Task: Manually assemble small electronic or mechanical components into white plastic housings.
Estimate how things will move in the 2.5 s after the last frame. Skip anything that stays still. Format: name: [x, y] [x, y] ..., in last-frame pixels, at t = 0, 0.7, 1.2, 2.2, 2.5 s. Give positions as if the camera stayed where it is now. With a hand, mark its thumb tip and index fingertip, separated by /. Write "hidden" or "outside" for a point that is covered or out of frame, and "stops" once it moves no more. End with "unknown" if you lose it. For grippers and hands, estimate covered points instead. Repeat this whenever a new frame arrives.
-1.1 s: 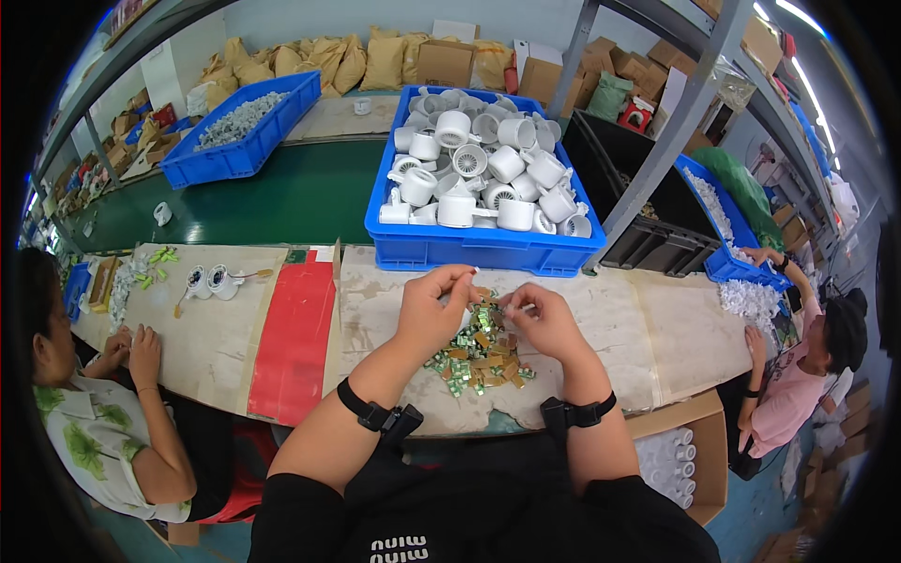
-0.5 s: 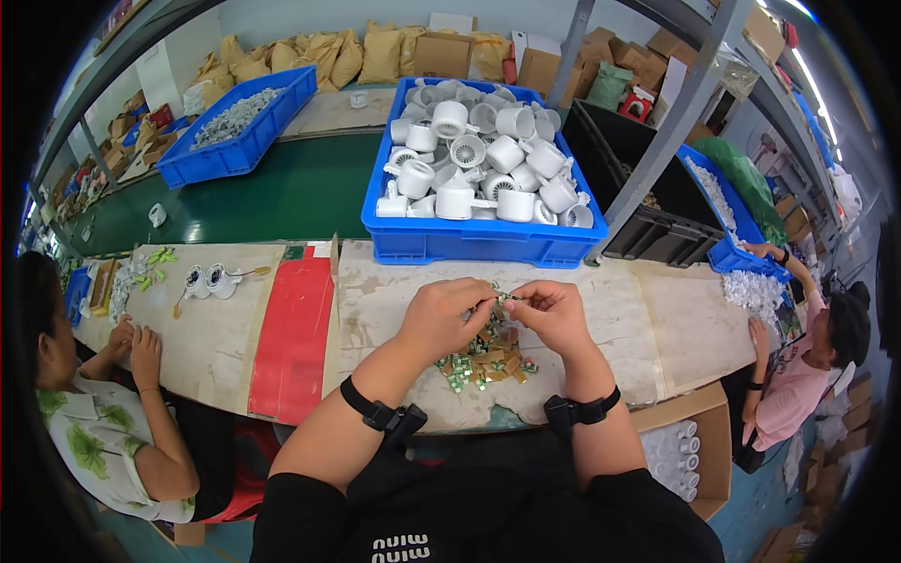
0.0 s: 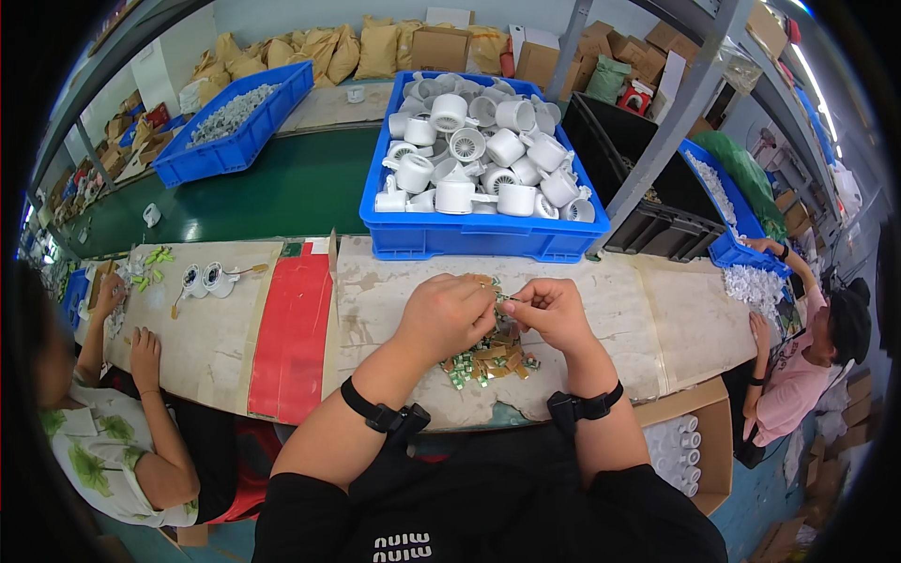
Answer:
left hand: [490, 307]/[486, 305] [493, 310]/[495, 306] [494, 310]/[493, 310] [241, 321]/[222, 296] [219, 292]/[203, 277]
right hand: [505, 306]/[512, 310] [510, 299]/[519, 311] [506, 304]/[518, 312] [501, 298]/[499, 307] [496, 287]/[495, 294]

